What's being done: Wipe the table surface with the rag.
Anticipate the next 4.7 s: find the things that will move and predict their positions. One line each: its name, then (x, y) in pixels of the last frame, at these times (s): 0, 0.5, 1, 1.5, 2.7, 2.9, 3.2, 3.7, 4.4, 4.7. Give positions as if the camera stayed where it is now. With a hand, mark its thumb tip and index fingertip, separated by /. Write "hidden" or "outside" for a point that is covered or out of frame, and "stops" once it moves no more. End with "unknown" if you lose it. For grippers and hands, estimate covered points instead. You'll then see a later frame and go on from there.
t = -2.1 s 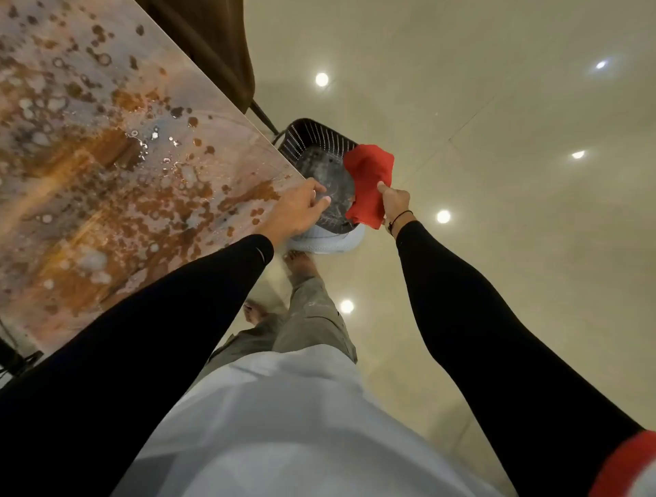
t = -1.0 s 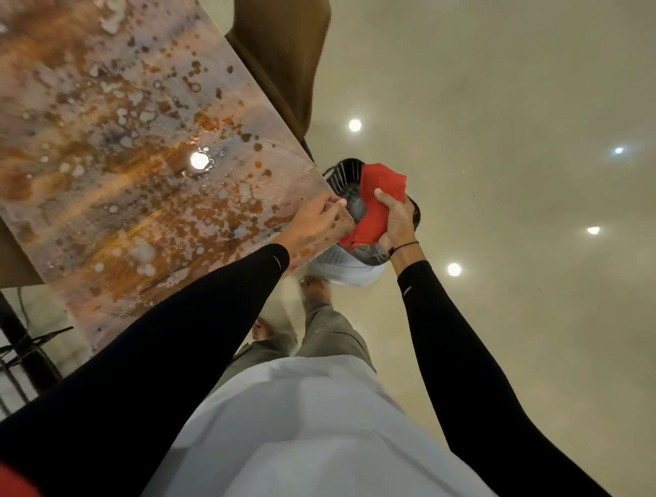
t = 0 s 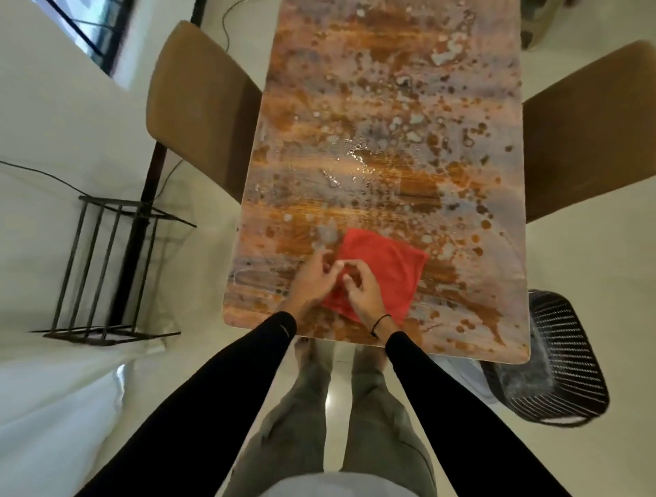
red cloth rag: (379, 275) (366, 275) (282, 257) (277, 229) (253, 301) (263, 239) (266, 250) (298, 241) (319, 276) (332, 234)
left hand: (342, 259)/(335, 255) (249, 255)/(242, 250) (225, 245)/(235, 250) (200, 250)/(237, 256) (176, 267)/(211, 277) (198, 260)/(225, 268) (202, 255)/(227, 261) (215, 252)/(227, 258) (241, 261)/(230, 255) (241, 269)/(233, 278)
right hand: (348, 280)/(344, 269) (342, 272)/(357, 248) (273, 274)/(262, 249) (268, 239)/(257, 219) (257, 321)/(233, 308) (264, 259)/(237, 242) (239, 269)/(231, 250) (278, 255)/(262, 235) (307, 302)/(281, 286) (308, 242)/(300, 221)

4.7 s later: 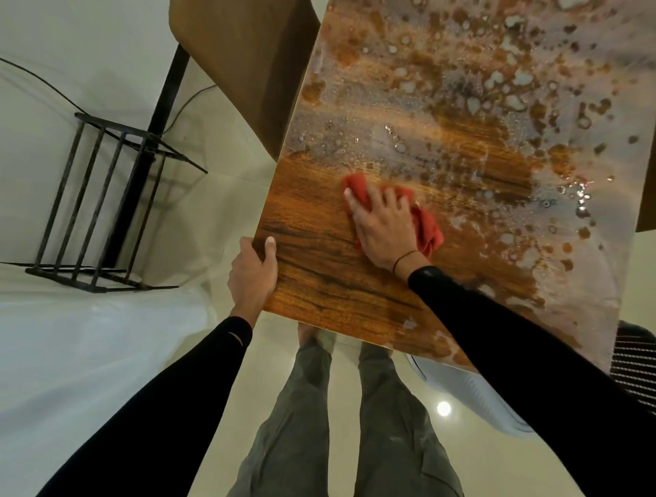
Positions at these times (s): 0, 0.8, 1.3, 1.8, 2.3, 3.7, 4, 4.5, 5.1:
red cloth rag: (392, 213) (409, 249) (441, 225) (463, 290) (473, 341) (557, 349) (580, 309) (593, 309) (597, 292)
left hand: (269, 238)/(257, 245) (290, 287)/(280, 304) (321, 307)/(316, 314) (349, 331)/(355, 314) (381, 341)/(392, 325) (471, 390)/(473, 353) (483, 387)/(478, 356) (491, 390)/(483, 359) (540, 368)/(507, 381)
right hand: (359, 218)/(353, 189) (373, 266)/(358, 236) (415, 238)/(396, 214) (444, 319)/(415, 301) (459, 379)/(429, 365) (561, 390)/(519, 375) (546, 325)/(529, 296) (575, 328)/(547, 315) (592, 316)/(563, 314)

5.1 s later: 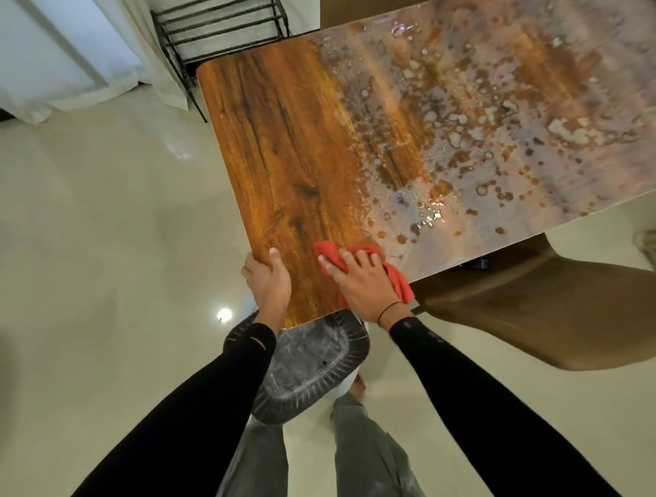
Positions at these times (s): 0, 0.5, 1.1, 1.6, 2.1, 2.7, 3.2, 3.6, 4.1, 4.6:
red cloth rag: (363, 272) (373, 272) (436, 238) (478, 212) (428, 223) (404, 199) (401, 171) (366, 216) (322, 224) (310, 212)
left hand: (271, 249)/(253, 253) (312, 271)/(283, 254) (353, 264)/(336, 253) (381, 244)/(362, 238) (360, 232)/(350, 231) (333, 205)/(331, 205) (321, 202)/(321, 204) (289, 209)/(291, 216) (258, 244)/(257, 243) (241, 259)/(261, 263)
right hand: (345, 286)/(327, 254) (348, 283)/(344, 245) (409, 245)/(413, 208) (453, 225)/(456, 186) (405, 243)/(395, 202) (383, 219)/(367, 181) (382, 185)/(368, 156) (364, 245)/(331, 232) (315, 248)/(282, 238) (299, 233)/(266, 216)

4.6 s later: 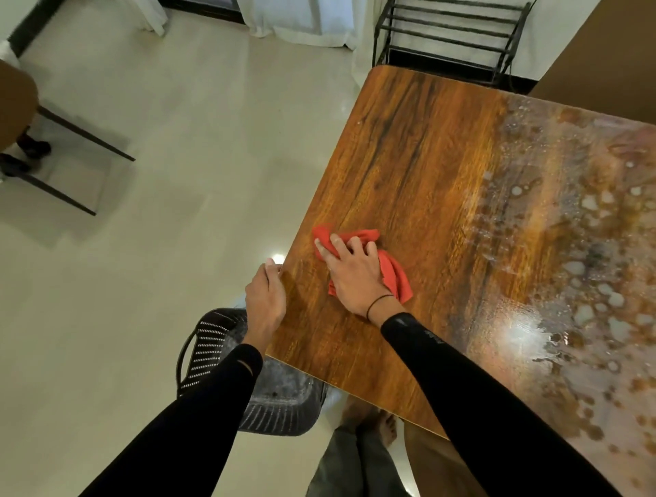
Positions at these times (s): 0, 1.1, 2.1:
red cloth rag: (361, 264) (376, 314) (444, 347)
left hand: (267, 260)/(284, 274) (264, 271)/(281, 289) (354, 385)/(366, 393)
right hand: (336, 275)/(320, 238) (358, 329)/(327, 306) (420, 373)/(394, 337)

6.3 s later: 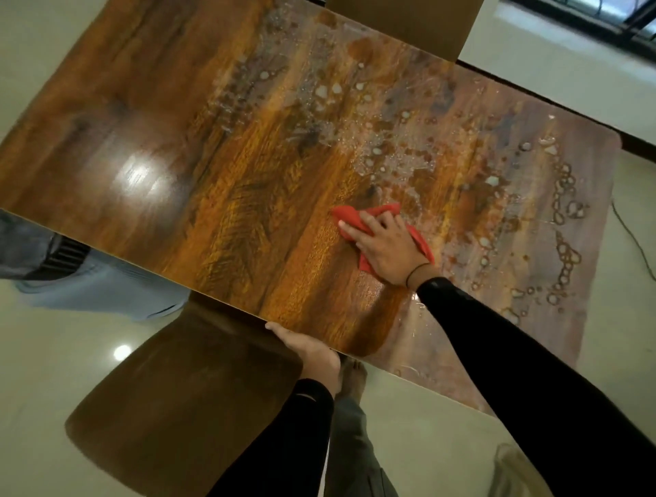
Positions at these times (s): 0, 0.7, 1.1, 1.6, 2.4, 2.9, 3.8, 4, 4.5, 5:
red cloth rag: (381, 236) (373, 333) (420, 240) (414, 340) (460, 292) (473, 292) (481, 349) (517, 277) (508, 363) (532, 306)
right hand: (361, 240)/(344, 216) (364, 371)/(331, 352) (401, 244)/(385, 221) (390, 362)/(370, 335) (434, 295)/(428, 263) (460, 310)/(435, 291) (474, 380)/(444, 360) (499, 282)/(483, 260) (481, 377)/(463, 347) (514, 319)/(493, 300)

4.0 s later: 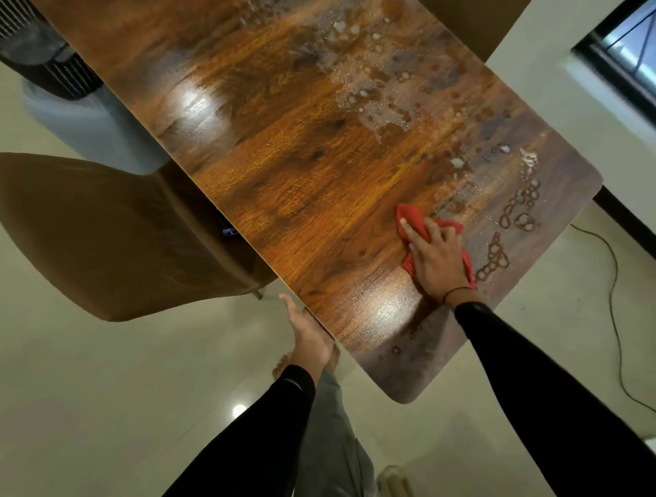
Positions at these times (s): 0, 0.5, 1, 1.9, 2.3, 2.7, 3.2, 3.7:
red cloth rag: (434, 246) (386, 312) (436, 279) (442, 323) (463, 312) (432, 340) (493, 273) (513, 245)
left hand: (281, 288)/(313, 297) (291, 296)/(332, 296) (305, 319)/(345, 314) (330, 362)/(363, 340) (328, 351)/(362, 335) (339, 347)/(358, 332) (370, 389)/(373, 364) (450, 333)/(447, 317)
right hand: (415, 245)/(410, 219) (356, 314)/(353, 282) (416, 287)/(403, 259) (429, 344)/(406, 317) (440, 316)/(449, 284) (419, 359)/(397, 334) (475, 276)/(456, 252) (500, 245)/(489, 218)

